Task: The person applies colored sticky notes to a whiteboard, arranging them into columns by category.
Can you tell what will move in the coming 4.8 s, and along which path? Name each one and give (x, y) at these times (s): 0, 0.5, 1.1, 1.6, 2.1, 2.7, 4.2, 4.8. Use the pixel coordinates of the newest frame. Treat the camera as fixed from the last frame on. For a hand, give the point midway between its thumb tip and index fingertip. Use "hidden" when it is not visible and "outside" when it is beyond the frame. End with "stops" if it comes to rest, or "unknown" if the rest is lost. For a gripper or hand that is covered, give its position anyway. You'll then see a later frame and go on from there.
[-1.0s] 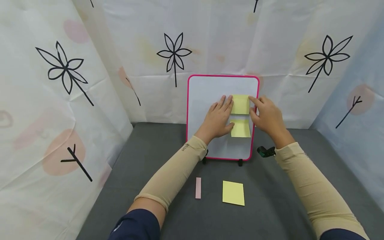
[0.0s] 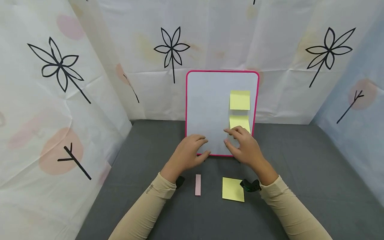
left hand: (208, 147) (197, 159) (194, 167) (198, 173) (197, 178) stops
right hand: (224, 137) (213, 153) (208, 165) (203, 173) (201, 177) (198, 182) stops

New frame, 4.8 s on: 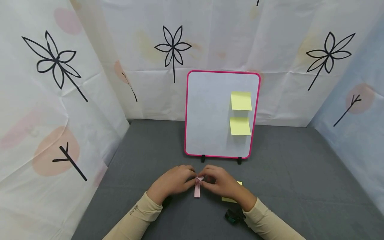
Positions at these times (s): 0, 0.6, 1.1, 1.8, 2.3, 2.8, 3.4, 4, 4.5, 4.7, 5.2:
left hand: (197, 182) (198, 181) (198, 184) (197, 189) stops
right hand: (197, 183) (199, 180) (201, 180) (201, 180) (203, 178) (204, 178) (205, 176) (207, 175) (208, 173) stops

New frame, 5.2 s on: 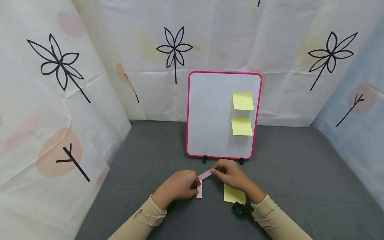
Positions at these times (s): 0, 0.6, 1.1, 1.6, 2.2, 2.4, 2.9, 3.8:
narrow pink sticky note: (206, 174) (207, 172) (208, 169) (210, 162) (212, 134) (215, 126) (218, 119) (216, 121)
right hand: (211, 173) (212, 171) (214, 170) (217, 165) (219, 138) (221, 131) (222, 122) (219, 125)

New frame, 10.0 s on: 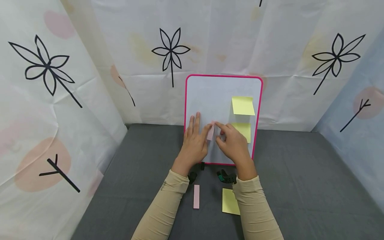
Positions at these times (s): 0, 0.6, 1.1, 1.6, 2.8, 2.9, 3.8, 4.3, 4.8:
left hand: (208, 132) (209, 133) (209, 135) (209, 139) (199, 157) (199, 162) (194, 188) (193, 195) (193, 198)
right hand: (216, 130) (216, 130) (215, 131) (215, 136) (207, 164) (206, 168) (200, 185) (200, 192) (198, 196)

